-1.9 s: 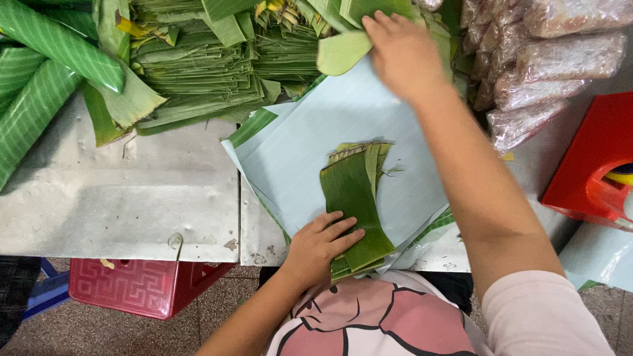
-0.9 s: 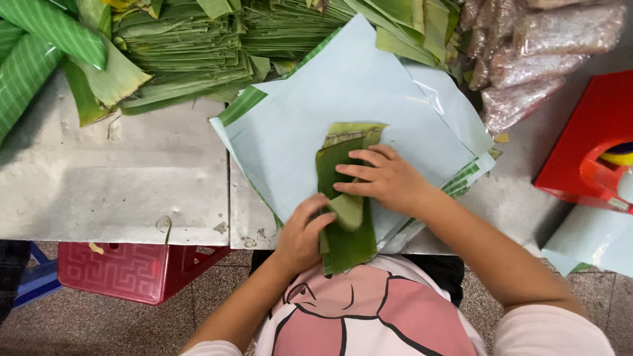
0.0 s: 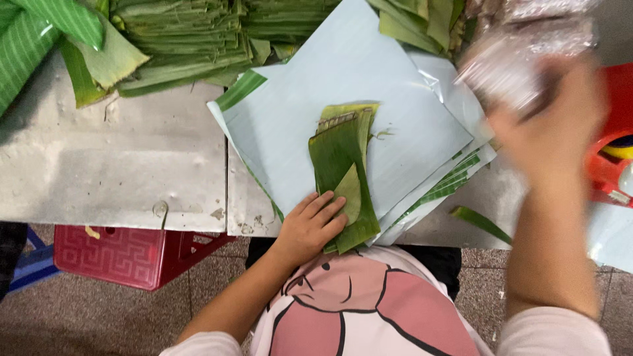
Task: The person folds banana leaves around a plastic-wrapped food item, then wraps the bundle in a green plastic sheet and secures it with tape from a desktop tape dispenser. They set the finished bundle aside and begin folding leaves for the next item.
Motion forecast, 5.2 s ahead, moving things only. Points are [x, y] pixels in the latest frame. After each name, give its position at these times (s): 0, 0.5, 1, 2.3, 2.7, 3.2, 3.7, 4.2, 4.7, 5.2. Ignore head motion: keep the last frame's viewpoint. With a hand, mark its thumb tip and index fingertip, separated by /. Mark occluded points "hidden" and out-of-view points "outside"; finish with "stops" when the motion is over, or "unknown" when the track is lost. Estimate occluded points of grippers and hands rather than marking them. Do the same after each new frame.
dark green banana leaf stack: [344, 176] [342, 156] [344, 151] [341, 151] [340, 150] [342, 151] [343, 136] [346, 130] [347, 118] hidden
plastic-wrapped pink food item: [504, 73] [344, 184] hidden [357, 179] [358, 179] [360, 179] hidden hidden hidden hidden
left hand: [333, 229]/[342, 217] [351, 210]/[338, 196] [344, 186]/[341, 174] [336, 187]/[343, 155] [340, 184]/[343, 186] [345, 181]/[342, 183] [340, 181]/[341, 173] [338, 184]/[336, 160] [350, 174]/[347, 123] [338, 132]/[338, 101]
right hand: [503, 110]/[538, 79] [367, 223]/[351, 174] [356, 201]/[356, 173] [349, 207]/[358, 193] [352, 201]/[359, 195] [349, 233]/[354, 231] [353, 194]/[351, 165] [347, 189]/[358, 158] [351, 167]/[355, 136] [348, 161]/[352, 120]

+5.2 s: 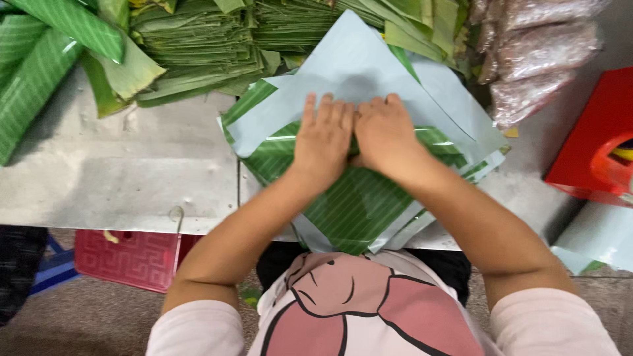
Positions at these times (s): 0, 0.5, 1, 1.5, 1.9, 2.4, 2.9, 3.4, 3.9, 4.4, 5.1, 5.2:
green striped plastic sheet: [351, 133] [354, 111] [389, 204] [311, 153] [327, 164] [337, 161] [343, 164] [356, 166] [351, 181] [239, 160] [50, 53] [50, 53]
red tape dispenser: [598, 141] [598, 141] [598, 141] [598, 141] [621, 113] [606, 83] [582, 97] stops
green striped plastic sheet: [351, 203] [351, 203] [351, 203] [351, 203] [351, 203] [351, 203] [351, 203] [351, 203] [351, 203] [350, 138] [368, 102] [392, 96]
left hand: [345, 136]/[344, 106] [342, 128]/[356, 70] [351, 163]/[371, 138] [316, 193]/[310, 151] [327, 194]/[331, 165] [337, 184]/[334, 149] [339, 193]/[341, 161] [359, 207]/[340, 136] [331, 199]/[356, 184] [248, 160]/[223, 131] [347, 218]/[335, 172] [379, 235]/[358, 180]
right hand: [355, 165]/[359, 125] [358, 120]/[365, 85] [377, 154]/[367, 180] [588, 188]/[622, 186] [576, 160]/outside [587, 131]/[629, 122] [578, 168]/[569, 174] [449, 209]/[447, 209] [361, 217]/[359, 205] [356, 227]/[359, 207] [415, 195]/[421, 175] [381, 226]/[381, 201]

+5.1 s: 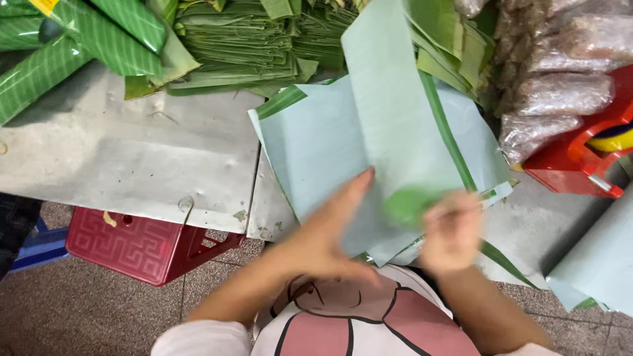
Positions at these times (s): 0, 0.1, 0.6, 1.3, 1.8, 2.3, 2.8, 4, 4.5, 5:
green striped plastic sheet: [396, 119] [428, 115] [367, 157] [375, 146] [375, 143] [375, 143] [375, 143] [384, 134] [386, 141] [383, 131]
layered green banana leaf stack: hidden hidden [438, 37] [411, 10] [393, 169] [373, 169] [362, 172] [375, 146] [379, 143] [368, 135]
plastic-wrapped pink food item: [598, 37] [598, 37] [598, 37] [598, 37] [598, 37] [598, 37] [598, 37] [365, 164] hidden hidden
left hand: [354, 230]/[348, 183] [390, 248]/[378, 191] [344, 230]/[380, 215] [337, 242]/[355, 223] [323, 234]/[321, 187] [324, 240]/[362, 210] [333, 228]/[361, 215] [364, 200]/[365, 185] [364, 183]/[363, 163] [361, 194]/[364, 169]
right hand: [420, 216]/[429, 197] [381, 243]/[385, 218] [489, 127]/[496, 117] [431, 22]/[436, 6] [422, 183]/[388, 171] [396, 188]/[395, 166] [397, 181]/[392, 162] [379, 220]/[374, 186] [367, 220]/[374, 181] [369, 206]/[379, 166]

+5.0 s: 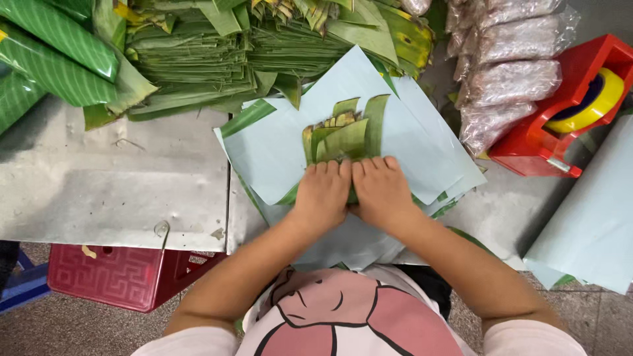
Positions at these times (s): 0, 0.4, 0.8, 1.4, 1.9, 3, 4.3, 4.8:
green striped plastic sheet: [351, 133] [351, 131] [351, 138] [349, 126] [401, 235] [354, 172] [77, 94] [77, 94]
layered green banana leaf stack: [343, 136] [344, 127] [353, 118] hidden hidden hidden hidden hidden
left hand: [342, 195]/[343, 170] [348, 183]/[346, 143] [349, 168]/[346, 137] [348, 125]/[350, 105] [352, 197]/[367, 181] [342, 218]/[341, 168] [107, 121]/[30, 105] [292, 241]/[305, 212]
right hand: [352, 206]/[358, 165] [357, 186]/[361, 157] [360, 177]/[363, 149] [356, 132]/[364, 118] [382, 198]/[373, 205] [511, 185]/[506, 184] [335, 246]/[339, 229] [343, 234]/[349, 229]

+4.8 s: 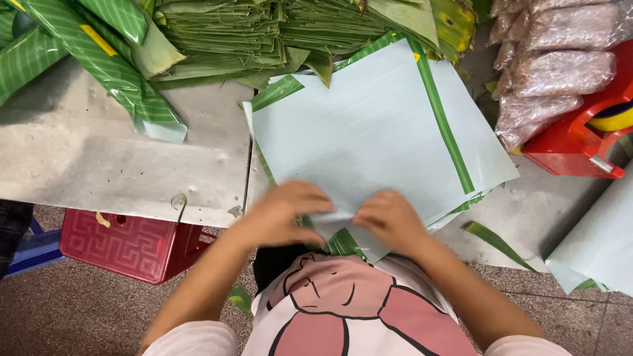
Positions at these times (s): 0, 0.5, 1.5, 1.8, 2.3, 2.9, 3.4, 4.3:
green striped plastic sheet: [358, 133] [358, 149] [349, 146] [348, 130] [355, 126] stops
yellow-spotted banana leaf stack: hidden hidden hidden [388, 167] [355, 157] [346, 160] [352, 155] [354, 127]
plastic-wrapped pink food item: [566, 74] [566, 74] [566, 74] [566, 74] [566, 74] [566, 74] [367, 178] hidden
left hand: [304, 227]/[319, 198] [328, 232]/[332, 226] [341, 241]/[351, 231] [323, 237]/[335, 225] [324, 219]/[321, 199] [330, 229]/[347, 216] [323, 243]/[344, 221] [341, 193]/[346, 167]
right hand: [356, 223]/[362, 219] [380, 122]/[378, 116] unknown

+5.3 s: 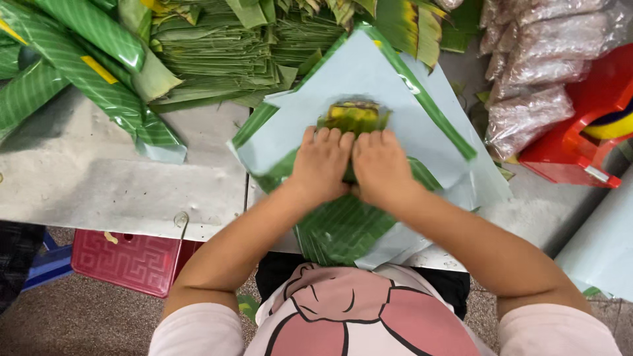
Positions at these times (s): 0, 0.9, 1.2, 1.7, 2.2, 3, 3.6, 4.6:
green striped plastic sheet: [353, 129] [362, 113] [377, 164] [350, 152] [357, 169] [385, 188] [276, 164] [181, 132]
green striped plastic sheet: [341, 222] [341, 222] [341, 222] [341, 222] [341, 222] [341, 222] [341, 222] [333, 159]
left hand: [346, 186]/[346, 139] [355, 104]/[359, 84] [354, 137]/[363, 123] [349, 216]/[346, 159] [356, 210]/[338, 162] [366, 236]/[363, 172] [273, 176]/[273, 171] [309, 200]/[308, 186]
right hand: [354, 178]/[362, 150] [366, 131]/[373, 102] [372, 162]/[392, 157] [618, 141]/[606, 146] outside/[630, 172] [400, 242]/[408, 243] [351, 240]/[359, 217] [364, 107]/[363, 98]

